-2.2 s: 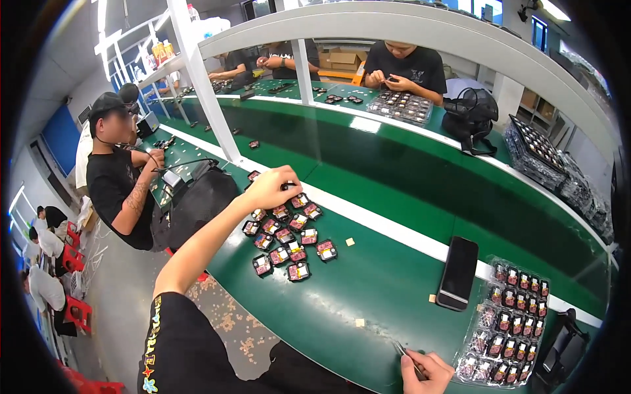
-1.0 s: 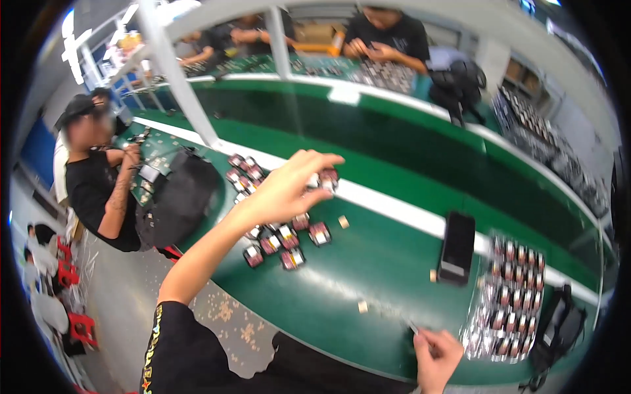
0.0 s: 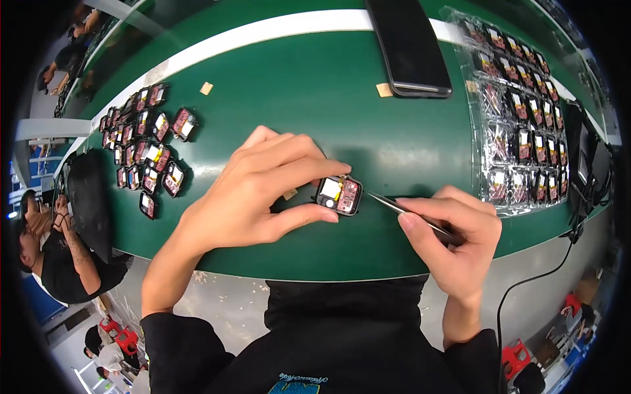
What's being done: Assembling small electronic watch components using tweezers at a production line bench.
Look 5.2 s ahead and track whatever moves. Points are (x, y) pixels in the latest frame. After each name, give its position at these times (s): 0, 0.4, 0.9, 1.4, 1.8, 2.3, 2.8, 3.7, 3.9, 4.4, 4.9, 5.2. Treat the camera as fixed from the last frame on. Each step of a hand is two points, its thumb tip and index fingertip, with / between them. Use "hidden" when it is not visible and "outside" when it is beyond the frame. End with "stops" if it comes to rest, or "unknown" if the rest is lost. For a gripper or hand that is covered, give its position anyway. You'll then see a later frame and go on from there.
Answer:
metal tweezers: (404, 212) (389, 203) (388, 199) (367, 191) (370, 197) (372, 202) (370, 204) (377, 254) (377, 252) (393, 247) (389, 246) (396, 243)
black watch case with red circuit board: (338, 194) (337, 194) (338, 194) (337, 193) (332, 200) (330, 201) (330, 204) (407, 166) (508, 185) (524, 188) stops
black watch case with red circuit board: hidden hidden hidden hidden hidden hidden hidden hidden hidden hidden (151, 101) (239, 86)
left hand: (326, 222)/(341, 170) (328, 228)/(341, 166) (327, 229)/(340, 165) (328, 228)/(329, 168) (323, 237)/(328, 175) (321, 232)/(327, 177) (323, 237)/(323, 184) (386, 199)/(412, 134) (492, 202)/(517, 169) (414, 104)/(439, 61) (166, 105)/(166, 80) (237, 105)/(245, 66)
right hand: (404, 214)/(405, 197) (383, 203)/(383, 197) (383, 199)/(381, 189) (380, 203)/(378, 184) (385, 206)/(378, 191) (383, 209)/(375, 195) (381, 210)/(373, 197) (376, 259)/(380, 250) (375, 256)/(376, 246) (386, 252)/(390, 242) (382, 245)/(381, 233) (388, 244)/(389, 232)

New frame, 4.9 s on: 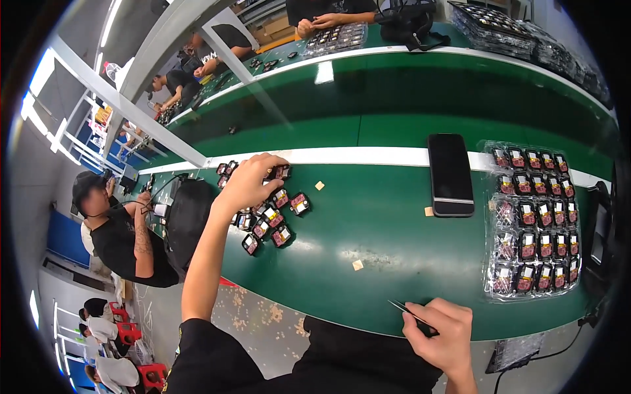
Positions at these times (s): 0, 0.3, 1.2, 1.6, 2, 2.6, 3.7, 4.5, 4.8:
metal tweezers: (412, 316) (418, 316) (428, 308) (428, 307) (419, 295) (413, 288) stops
black watch case with red circuit board: (270, 174) (338, 191) (387, 259) (389, 276) (389, 284) (390, 281) (386, 284) stops
left hand: (281, 182)/(284, 164) (335, 203)/(345, 178) (372, 276)/(393, 242) (376, 298)/(397, 262) (374, 309)/(396, 271) (382, 308)/(394, 269) (371, 307)/(390, 272) stops
right hand: (408, 315)/(408, 305) (412, 316)/(415, 307) (424, 310)/(426, 297) (425, 309)/(426, 297) (417, 295)/(417, 288) (419, 297)/(420, 281) (419, 297)/(417, 287) stops

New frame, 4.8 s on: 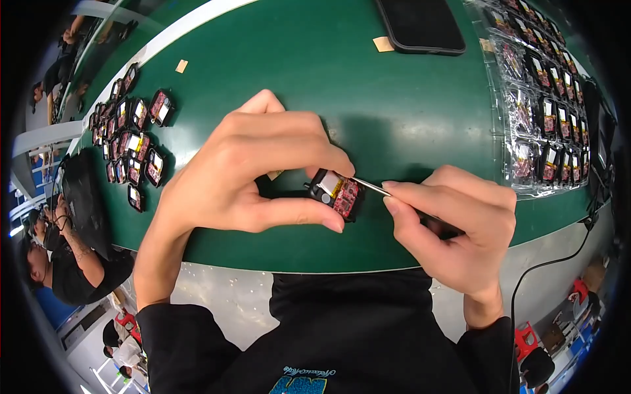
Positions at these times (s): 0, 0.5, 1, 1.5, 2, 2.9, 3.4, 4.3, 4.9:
metal tweezers: (386, 194) (422, 205) (425, 213) (421, 210) (435, 205) (421, 188) (423, 199) (428, 198) (413, 193)
black watch case with red circuit board: (335, 193) (339, 186) (309, 122) outside stops
black watch case with red circuit board: hidden (122, 14) (122, 14) (122, 14) (122, 14) (122, 14) (122, 14) (291, 118) (326, 176)
left hand: (326, 235)/(338, 172) (329, 216)/(346, 159) (318, 149)/(313, 92) outside (480, 383)/(512, 311) outside (212, 10)/(205, 0) (308, 150)/(324, 77) (331, 204)/(349, 145)
right hand: (399, 201)/(396, 186) (420, 208)/(425, 188) (411, 212)/(422, 195) (407, 217)/(412, 199) (426, 199)/(429, 187) (426, 192)/(428, 180) (419, 199)/(420, 182) (417, 194)/(421, 179) (409, 193)/(409, 176)

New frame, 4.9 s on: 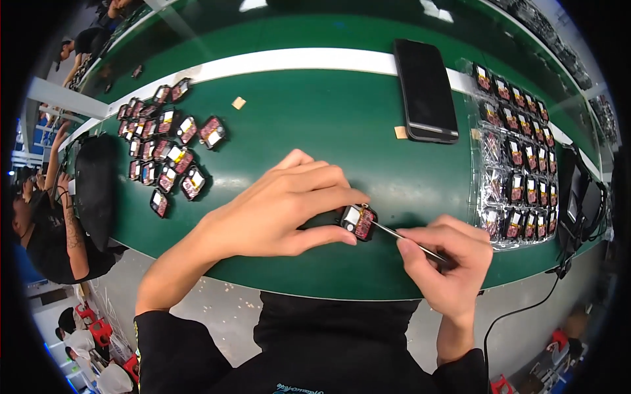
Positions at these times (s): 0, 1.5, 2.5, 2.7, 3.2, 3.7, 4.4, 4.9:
metal tweezers: (406, 241) (388, 227) (386, 236) (386, 237) (406, 246) (411, 258) (408, 250) (414, 250)
black watch case with red circuit board: (357, 222) (356, 220) (353, 230) (353, 228) (352, 225) (362, 181) (490, 108) (490, 108)
black watch case with red circuit board: (137, 71) (137, 71) (137, 71) (137, 71) (137, 71) (137, 71) (137, 71) (189, 50)
left hand: (343, 245)/(365, 202) (339, 246)/(353, 198) (338, 256)/(348, 214) unknown
right hand: (403, 241)/(405, 229) (395, 234)/(395, 218) (391, 241)/(391, 228) (392, 243)/(392, 230) (403, 249)/(407, 234) (402, 257)/(405, 242) (400, 252)/(403, 237) (404, 250)/(407, 234)

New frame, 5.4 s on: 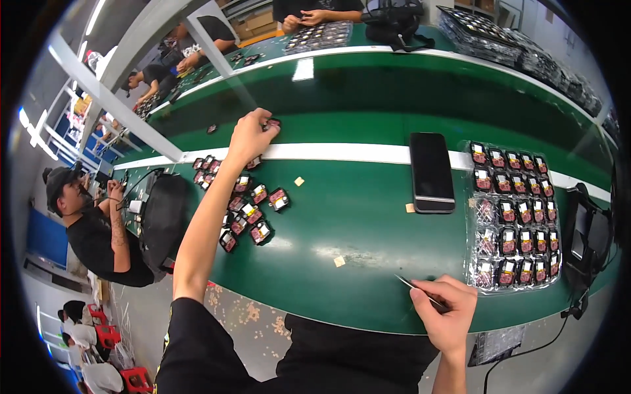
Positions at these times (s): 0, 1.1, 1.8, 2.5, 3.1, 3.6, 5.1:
metal tweezers: (420, 293) (412, 278) (406, 276) (401, 278) (401, 281) (400, 282) (403, 303)
black watch case with red circuit board: (270, 125) (378, 268) (378, 267) (374, 271) (373, 274) (372, 275) (442, 218)
left hand: (275, 128)/(268, 116) (367, 289)/(385, 256) (368, 292)/(384, 254) (358, 293)/(375, 257) (358, 296)/(374, 262) (359, 296)/(373, 266) (433, 234)/(444, 206)
right hand: (415, 290)/(417, 280) (410, 282)/(411, 273) (409, 281)/(408, 269) (406, 285)/(405, 270) (404, 285)/(402, 274) (403, 286)/(402, 275) (398, 307)/(400, 296)

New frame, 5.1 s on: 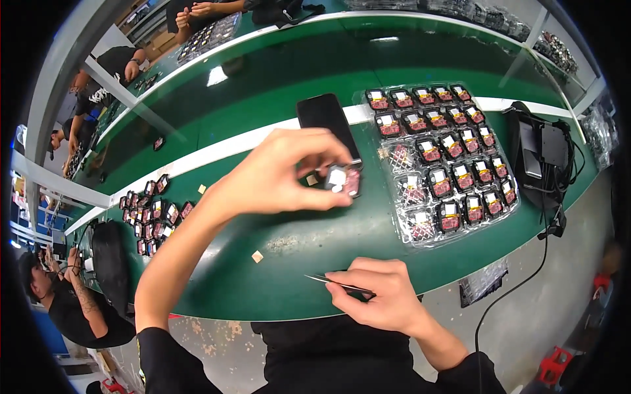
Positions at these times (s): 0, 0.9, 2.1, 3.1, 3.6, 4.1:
metal tweezers: (337, 284) (342, 282) (349, 281) (333, 255) (322, 250) (328, 258)
black watch case with red circuit board: (342, 181) (398, 155) stops
black watch case with red circuit board: (158, 144) hidden (280, 233) (295, 253) (296, 251) (290, 257)
left hand: (340, 202)/(343, 167) (184, 138)/(175, 128) (283, 257)/(290, 220) (295, 281)/(296, 237) (299, 278)/(295, 236) (288, 290)/(292, 242)
right hand: (334, 288)/(330, 277) (336, 281)/(333, 272) (343, 281)/(340, 268) (335, 258)/(330, 247) (333, 256)/(326, 242) (334, 262)/(326, 251)

